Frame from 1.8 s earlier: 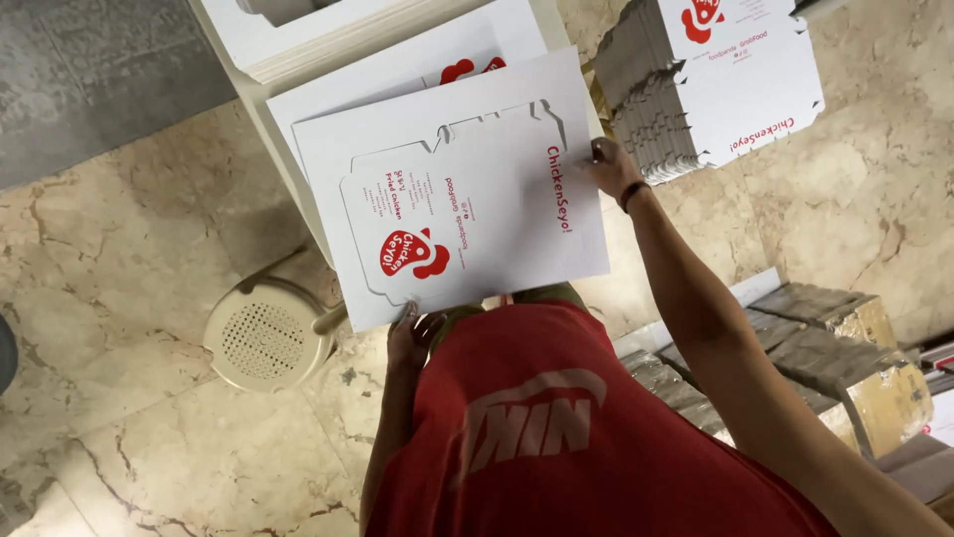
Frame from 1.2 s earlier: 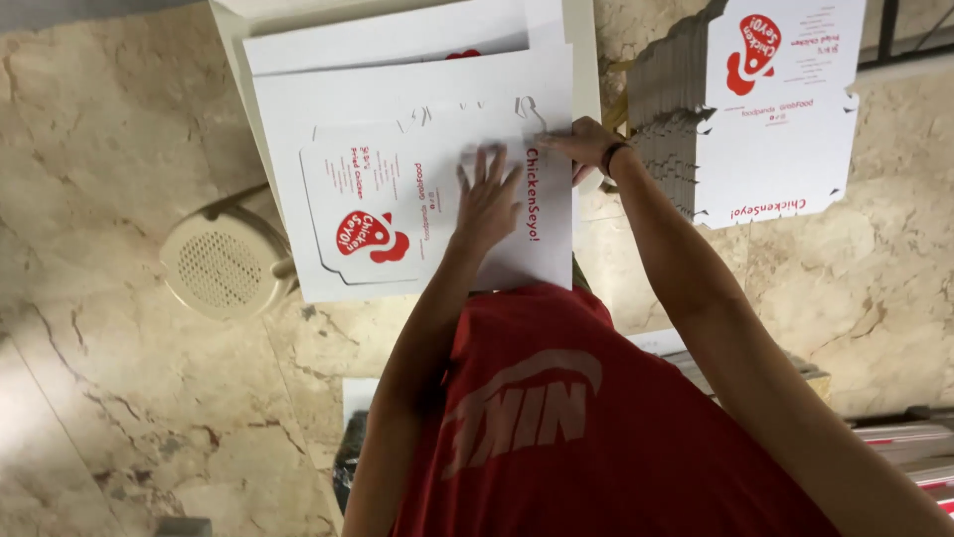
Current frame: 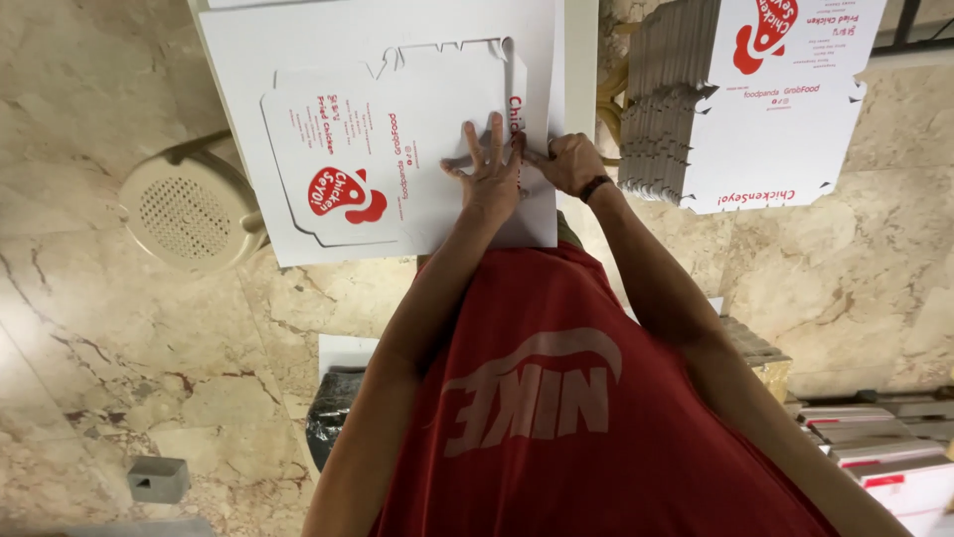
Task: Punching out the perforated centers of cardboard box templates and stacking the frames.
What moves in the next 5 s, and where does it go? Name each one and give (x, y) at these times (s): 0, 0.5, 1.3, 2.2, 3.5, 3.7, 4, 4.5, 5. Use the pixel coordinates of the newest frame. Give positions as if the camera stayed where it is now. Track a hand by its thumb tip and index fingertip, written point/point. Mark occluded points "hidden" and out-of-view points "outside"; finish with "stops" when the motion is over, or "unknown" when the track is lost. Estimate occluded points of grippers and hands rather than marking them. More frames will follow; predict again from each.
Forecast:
white box blank with red ChickenSeyo print: (395, 146) (398, 149) (389, 145) (406, 143) (419, 128) (422, 126) (428, 115) (423, 122) (419, 136)
white cardboard offcut frame: (380, 24) (388, 44) (295, 43) (284, 60) (283, 28) (361, 10) outside outside outside
left hand: (520, 194)/(519, 138) (505, 192)/(519, 142) (508, 197)/(513, 138) (458, 200)/(485, 135) (415, 209)/(438, 145) (412, 213)/(441, 146) (419, 212)/(444, 139) (413, 198)/(445, 143) (337, 186)/(303, 131)
right hand: (528, 159)/(553, 168) (538, 188)/(548, 207) (515, 234)/(520, 252) (502, 212)/(493, 233) (436, 221)/(441, 233) (437, 219)/(442, 247) (427, 213)/(424, 251) (415, 222)/(412, 260) (456, 231)/(470, 241)

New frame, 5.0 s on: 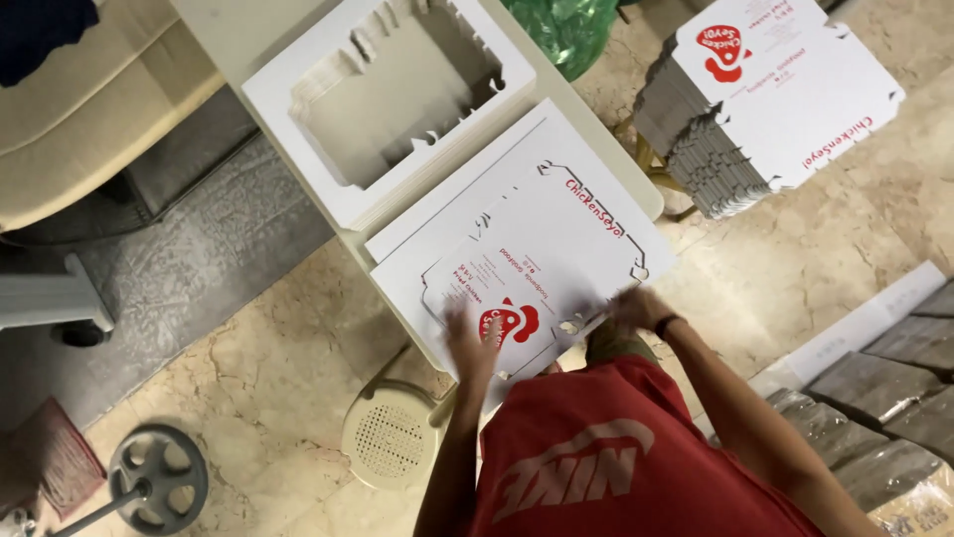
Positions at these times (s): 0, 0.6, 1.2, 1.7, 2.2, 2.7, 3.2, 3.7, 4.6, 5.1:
white cardboard offcut frame: (462, 198) (466, 206) (464, 204) (399, 102) (351, 39) (338, 60) (344, 72) (332, 42) (349, 31) (345, 26)
left hand: (503, 322)/(466, 297) (477, 355)/(453, 365) (477, 357)/(437, 363) (401, 269)/(357, 282) (341, 181)/(310, 189) (392, 197)/(371, 171) (288, 200)/(271, 214) (277, 219)/(256, 213) (377, 208)/(368, 188) (378, 206)/(370, 188)
right hand: (603, 316)/(618, 321) (602, 215)/(620, 194) (595, 200)/(609, 183) (552, 100)/(571, 77) (468, 30)/outside (473, 49)/(462, 6) (455, 88)/(471, 78) outside (499, 109)/(481, 94) (506, 111)/(504, 100)

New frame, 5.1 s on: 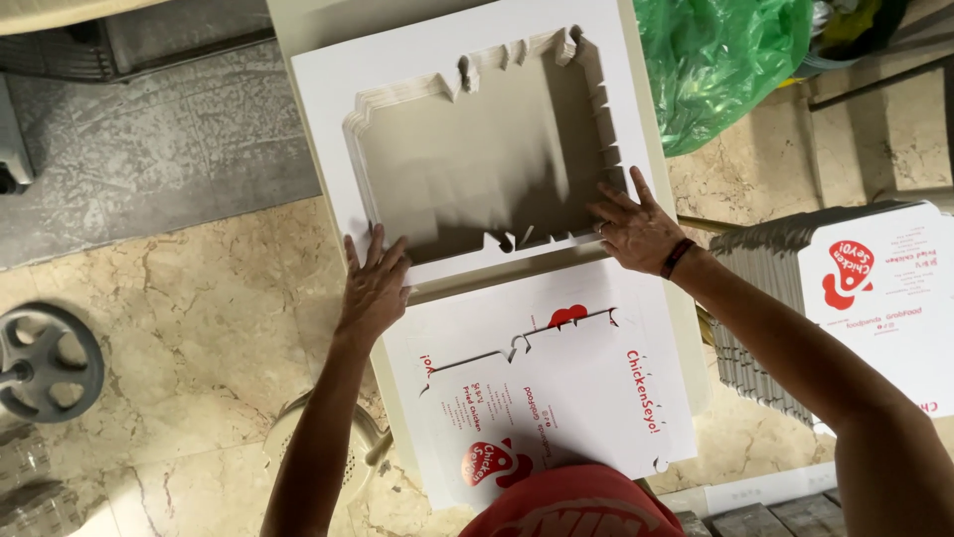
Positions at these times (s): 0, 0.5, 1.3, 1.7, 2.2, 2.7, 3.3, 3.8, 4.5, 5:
white box blank with red ChickenSeyo print: (540, 406) (540, 406) (562, 420) (690, 429) (915, 340) (890, 324) (861, 315) stops
white cardboard offcut frame: (455, 34) (330, 206) stops
perforated white cardboard sheet with red ChickenSeyo print: (514, 309) (514, 309) (514, 309) (514, 309) (514, 309) (514, 309) (514, 309) (536, 370) (530, 366) (526, 366)
left hand: (409, 292)/(409, 265) (425, 299)/(407, 252) (468, 454)/(448, 432) (610, 417)/(605, 370) (890, 250)/(901, 221) (865, 263)/(832, 232) (726, 374)/(733, 347) (423, 363)/(382, 342) (402, 340)/(389, 303) (404, 331)/(391, 309)
right hand: (601, 247)/(604, 233) (603, 258)/(601, 223) (664, 401)/(669, 383) (781, 462)/(779, 451) (910, 435)/(900, 435) (947, 378)/outside outside (671, 428)/(678, 407) (656, 432)/(679, 418) (653, 439)/(676, 421)

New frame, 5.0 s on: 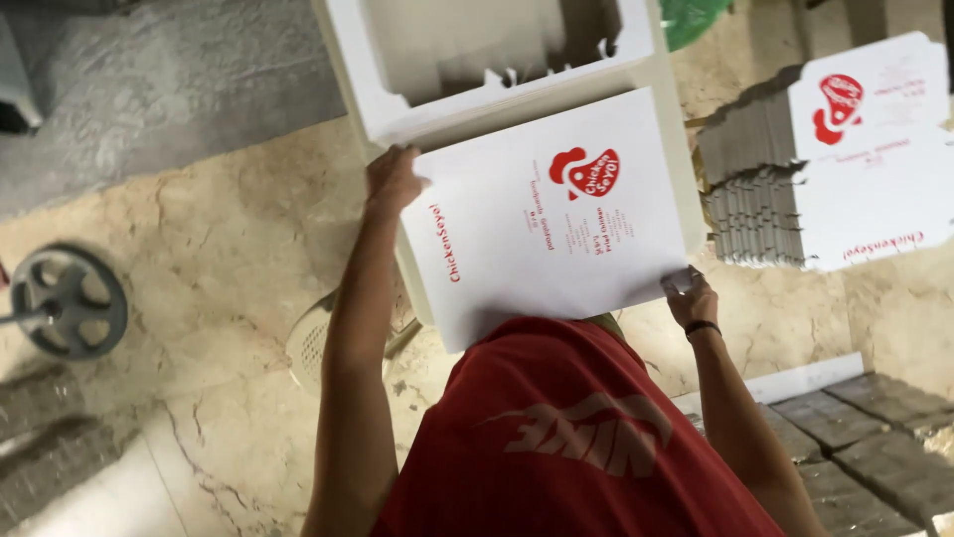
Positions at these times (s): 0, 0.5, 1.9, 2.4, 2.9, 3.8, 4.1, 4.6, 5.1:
perforated white cardboard sheet with red ChickenSeyo print: (544, 216) (535, 213) (547, 256) (541, 250) (551, 252) (555, 247) (549, 241) (558, 257) (561, 248)
left hand: (428, 177)/(415, 158) (428, 256)/(418, 256) (635, 254)/(606, 199) (621, 255)/(627, 191) (627, 250)/(626, 187) (577, 257)/(571, 192) (568, 260)/(578, 201) (565, 319)/(589, 257) (557, 307)/(587, 254)
right hand: (666, 281)/(687, 267) (663, 286)/(684, 270) (661, 298)/(660, 300) (666, 196)/(663, 202) (634, 164)/(661, 184) (662, 162)/(671, 162) (715, 296)/(703, 305) (624, 311)/(624, 306) (608, 323)/(607, 312)

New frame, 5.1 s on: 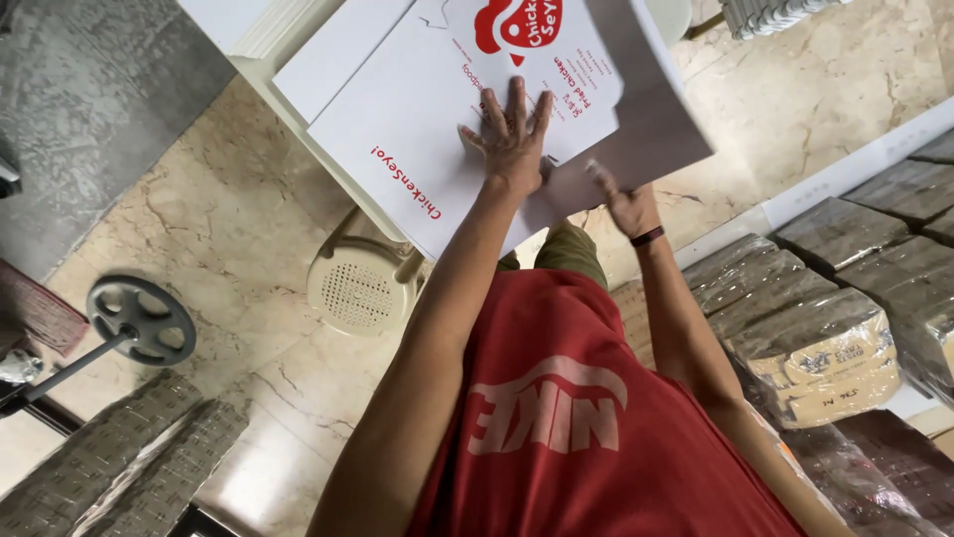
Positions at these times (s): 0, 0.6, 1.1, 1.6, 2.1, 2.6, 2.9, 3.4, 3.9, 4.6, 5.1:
perforated white cardboard sheet with red ChickenSeyo print: (507, 97) (508, 90) (510, 94) (511, 110) (509, 116) (516, 119) (517, 125) (514, 95) (520, 130) (542, 155) (526, 130)
left hand: (531, 172)/(545, 92) (541, 173)/(548, 92) (514, 165)/(545, 97) (489, 199)/(527, 157) (486, 214)/(522, 192) (489, 210)/(523, 192) (461, 211)/(517, 193) (404, 116)/(374, 72) (423, 209)/(401, 199) (591, 244)/(612, 246) (452, 266)/(427, 258)
right hand: (596, 169)/(595, 156) (590, 161)/(590, 165) (561, 183)/(557, 181) (563, 185)/(557, 190) (529, 204)/(542, 215) (533, 216)/(534, 206) (557, 193)/(552, 193) (526, 228)/(514, 224) (584, 220)/(596, 214) (693, 154)/(690, 149) (665, 107)/(668, 89)

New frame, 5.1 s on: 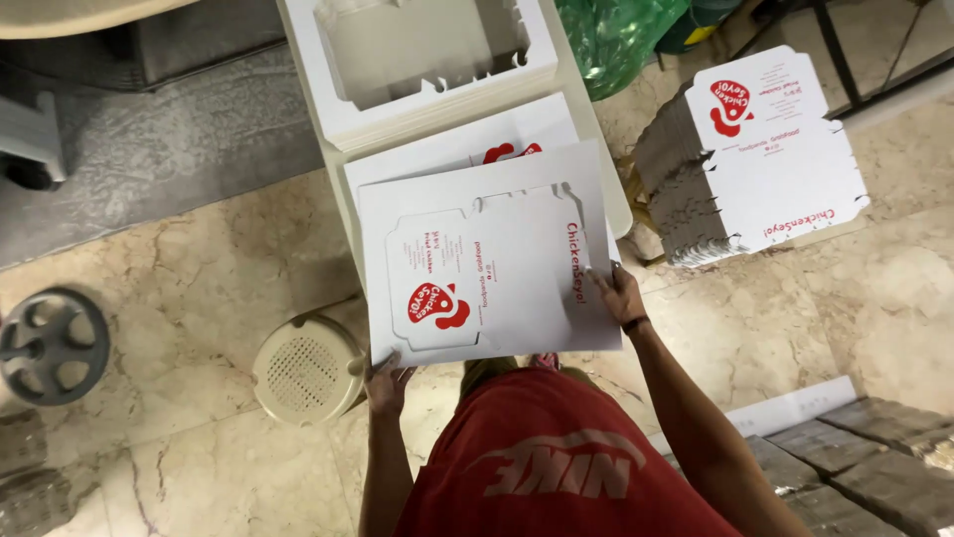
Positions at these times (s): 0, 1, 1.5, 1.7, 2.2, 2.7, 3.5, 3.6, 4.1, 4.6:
perforated white cardboard sheet with red ChickenSeyo print: (489, 257) (486, 228) (477, 219) (469, 223) (480, 229) (453, 218) stops
left hand: (397, 346)/(378, 335) (393, 338)/(365, 331) (401, 326)/(360, 319) (385, 326)/(361, 312) (411, 290)/(391, 270) (552, 235)/(544, 188) (557, 245)/(548, 201) (556, 245)/(549, 206) (553, 249)/(547, 209) (542, 257)/(548, 208)

